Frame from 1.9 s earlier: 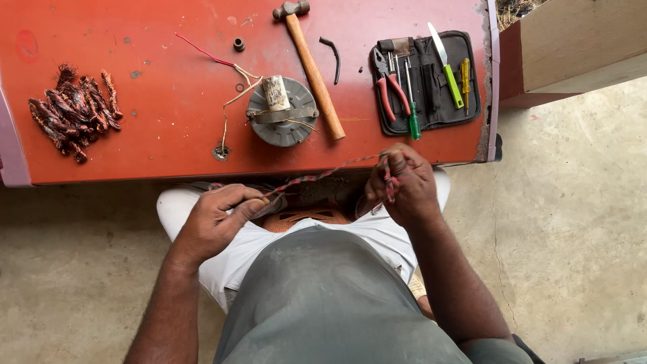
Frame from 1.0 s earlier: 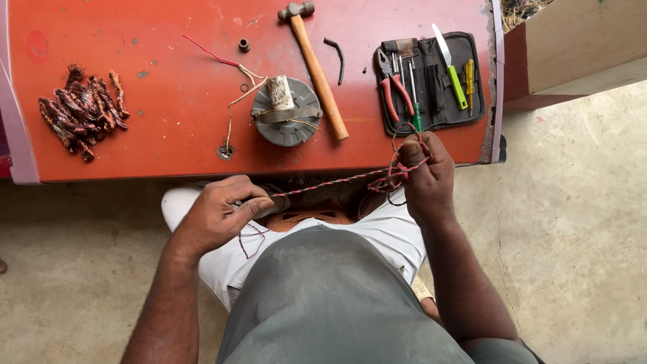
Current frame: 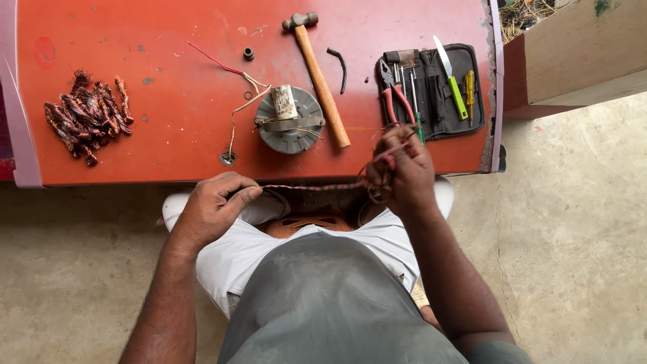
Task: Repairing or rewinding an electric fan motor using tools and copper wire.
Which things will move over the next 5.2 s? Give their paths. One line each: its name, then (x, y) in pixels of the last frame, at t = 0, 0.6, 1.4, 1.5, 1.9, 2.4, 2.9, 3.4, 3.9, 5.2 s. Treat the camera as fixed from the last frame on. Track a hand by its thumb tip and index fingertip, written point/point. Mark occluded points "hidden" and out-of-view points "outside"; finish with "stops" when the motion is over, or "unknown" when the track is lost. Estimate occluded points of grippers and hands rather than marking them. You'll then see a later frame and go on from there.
twisted red and black wire: (372, 174) (362, 166) (376, 168) (381, 166) (304, 181) (305, 215) (298, 176) (270, 164) (274, 172) (301, 90)
round grey motor housing with bracket: (290, 122) (290, 122) (290, 122) (290, 122) (290, 122) (290, 122) (290, 122) (290, 122) (290, 122) (310, 116)
left hand: (260, 193)/(261, 191) (251, 194)/(254, 192) (290, 204)/(298, 211) (285, 208)/(293, 213) (325, 217)/(305, 201) (319, 225)/(307, 167) (317, 191)/(299, 148) (278, 167)/(280, 146) (268, 158)/(286, 149) (309, 135)/(296, 127)
right hand: (392, 138)/(389, 145) (362, 158)/(352, 162) (378, 146)/(369, 149) (384, 138)/(373, 144) (309, 184)/(312, 165) (306, 205)/(292, 202) (313, 174)/(299, 162) (281, 183)/(280, 153) (279, 211)/(289, 155) (314, 114)/(321, 86)

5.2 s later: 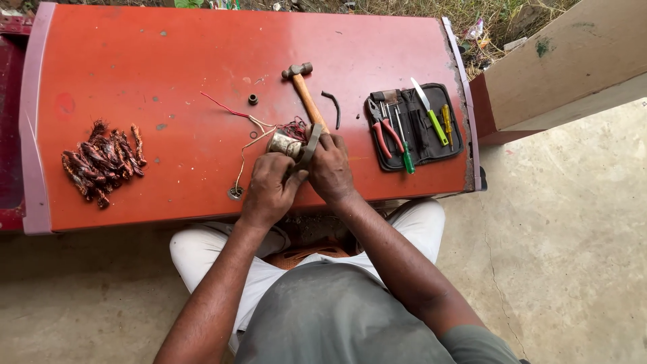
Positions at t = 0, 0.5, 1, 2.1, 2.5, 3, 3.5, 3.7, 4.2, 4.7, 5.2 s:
twisted red and black wire: (292, 129) (304, 135) (302, 142) (285, 140) (285, 143) (287, 146) (283, 146) (278, 146) (275, 141) (281, 139) (287, 137)
round grey motor housing with bracket: (302, 152) (289, 160) (287, 157) (292, 158) (291, 157) (293, 159) (291, 161) (289, 161) (287, 159) (296, 161) (294, 151)
white cylindrical capacitor: (285, 146) (275, 157) (269, 151) (275, 158) (276, 157) (281, 159) (270, 158) (270, 157) (270, 156) (277, 159) (278, 149)
left hand: (303, 169)/(290, 162) (287, 141)/(293, 129) (278, 154)/(290, 136) (276, 177)/(280, 134) (270, 166)/(279, 137) (268, 167)/(278, 142) (277, 167)/(261, 134) (278, 160)/(257, 137) (279, 163)/(245, 137) (276, 175)/(275, 141) (282, 165)/(264, 134)
right hand: (304, 149)/(310, 124) (301, 152)/(299, 137) (298, 162)/(294, 146) (304, 174)/(300, 151) (300, 175)/(300, 151) (306, 169)/(298, 149) (303, 167)/(293, 149) (304, 168)/(291, 149) (304, 169)/(292, 144) (308, 172)/(296, 153) (300, 163)/(295, 145)

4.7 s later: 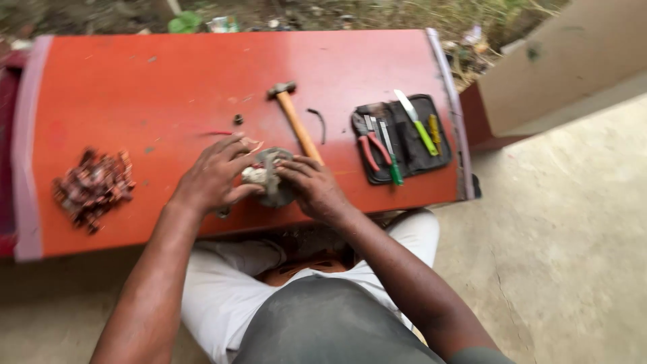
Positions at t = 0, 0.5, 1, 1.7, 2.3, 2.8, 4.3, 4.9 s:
twisted red and black wire: (257, 157) (263, 154) (258, 156) (266, 167) (270, 175) stops
red and cream lead wire: (251, 143) (251, 143) (251, 143) (251, 143) (235, 148) (211, 160) (278, 298) (294, 280)
round grey motor housing with bracket: (274, 178) (271, 167) (269, 169) (258, 179) (261, 184) stops
white cylindrical capacitor: (255, 176) (256, 165) (251, 166) (239, 178) (236, 185) stops
left hand: (259, 191)/(257, 157) (265, 181)/(246, 151) (260, 180)/(236, 155) (242, 180)/(225, 163) (239, 162)/(233, 135) (216, 159)/(208, 158) (279, 293)/(273, 279) (280, 272)/(281, 255)
right hand: (292, 187)/(278, 169) (284, 178)/(277, 160) (281, 181)/(275, 166) (279, 187)/(272, 169) (300, 195)/(302, 168) (318, 202)/(319, 179) (299, 272)/(295, 261) (305, 267)/(298, 256)

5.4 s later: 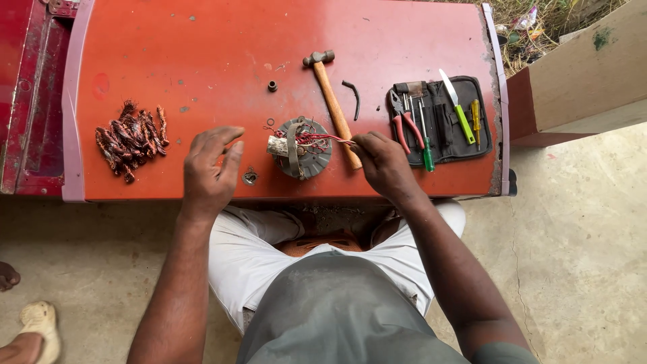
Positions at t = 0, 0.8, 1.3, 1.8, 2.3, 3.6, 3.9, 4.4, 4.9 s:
red and cream lead wire: (329, 139) (310, 139) (305, 138) hidden hidden (305, 147) (306, 148) (308, 149) (313, 175)
white cylindrical capacitor: (278, 146) (279, 148) (279, 149) (291, 140) (290, 143) (276, 145) (279, 143) (278, 141) (288, 143)
left hand: (238, 144)/(240, 132) (282, 133)/(285, 128) (285, 165)/(282, 134) (289, 148)/(281, 155) (287, 151)/(272, 163) (281, 166)/(275, 158) (290, 166)/(286, 157) (281, 157)/(266, 141) (289, 151)/(275, 135)
right hand: (354, 147)/(354, 142) (320, 142)/(320, 136) (327, 151)/(314, 134) (329, 159)/(318, 137) (326, 162)/(317, 138) (317, 167)/(315, 143) (314, 172)/(312, 148) (305, 154)/(311, 150) (317, 153)/(319, 148)

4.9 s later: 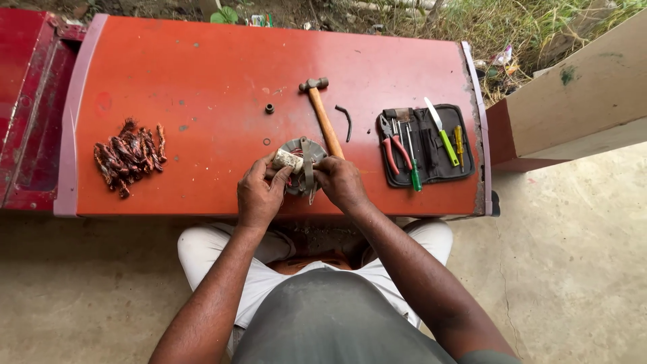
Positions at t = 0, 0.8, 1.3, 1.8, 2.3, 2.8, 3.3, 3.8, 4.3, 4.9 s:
red and cream lead wire: (311, 192) (310, 160) (305, 162) (306, 162) (308, 158) (308, 162) (319, 174) stops
white cylindrical capacitor: (288, 161) (283, 162) (280, 164) (278, 165) (281, 159) (277, 160) (273, 162) (280, 163) stops
small metal bushing: (269, 108) (269, 108) (269, 108) (269, 108) (269, 108) (269, 108) (269, 108) (269, 108) (280, 109) (239, 136)
left hand: (289, 168)/(276, 154) (290, 172)/(275, 151) (287, 174)/(272, 154) (285, 176)/(270, 155) (288, 168)/(271, 147) (285, 172)/(266, 147) (276, 176)/(253, 152) (255, 173)/(236, 156) (277, 120)/(279, 100) (232, 145)/(230, 137)
right hand: (315, 171)/(317, 167) (306, 168)/(307, 148) (304, 171)/(318, 162) (305, 168)/(319, 166) (310, 169)/(319, 169) (313, 172)/(316, 165) (320, 173)/(323, 154) (355, 184)/(356, 174) (368, 170)/(364, 174) (357, 174)/(357, 175)

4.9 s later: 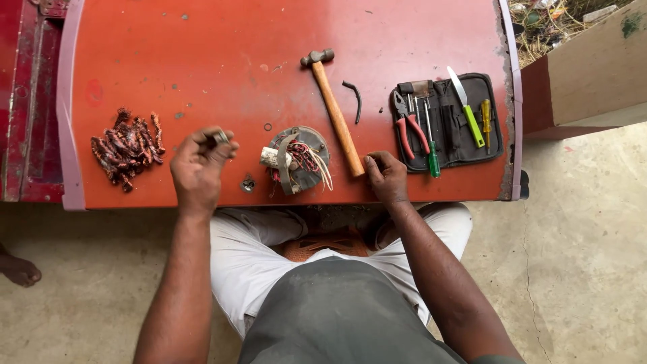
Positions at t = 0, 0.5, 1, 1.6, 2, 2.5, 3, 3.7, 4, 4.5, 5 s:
twisted red and black wire: (298, 155) (298, 155) (298, 155) (298, 155) (298, 155) (298, 155) (298, 155) (298, 155) (306, 155) (294, 146) (293, 141)
red and cream lead wire: (319, 166) (319, 166) (319, 166) (319, 166) (319, 166) (319, 166) (319, 166) (315, 160) (313, 158) (300, 143) (302, 138)
white cylindrical capacitor: (272, 157) (277, 155) hidden hidden hidden hidden hidden (286, 158) (283, 160) (283, 160) (298, 153)
small metal bushing: (219, 138) hidden hidden hidden hidden hidden hidden hidden (276, 184) hidden hidden
left hand: (220, 140)/(219, 129) (279, 173)/(279, 155) (294, 178)/(296, 161) (291, 175)/(292, 161) (292, 177)/(294, 159) (298, 177)/(297, 158) (299, 172)/(299, 156) (246, 174)/(244, 164) (278, 164)/(265, 144) (277, 163)/(270, 145) (309, 168)/(297, 155)
right hand: (367, 157)/(368, 158) (367, 162)/(366, 161) (364, 165)/(364, 162) (361, 167)/(362, 163) (363, 167)/(365, 163) (383, 118)/(379, 119) (385, 119)/(382, 120) (313, 166)/(312, 157) (313, 167)/(321, 147) (310, 143)/(321, 129) (309, 143)/(321, 130)

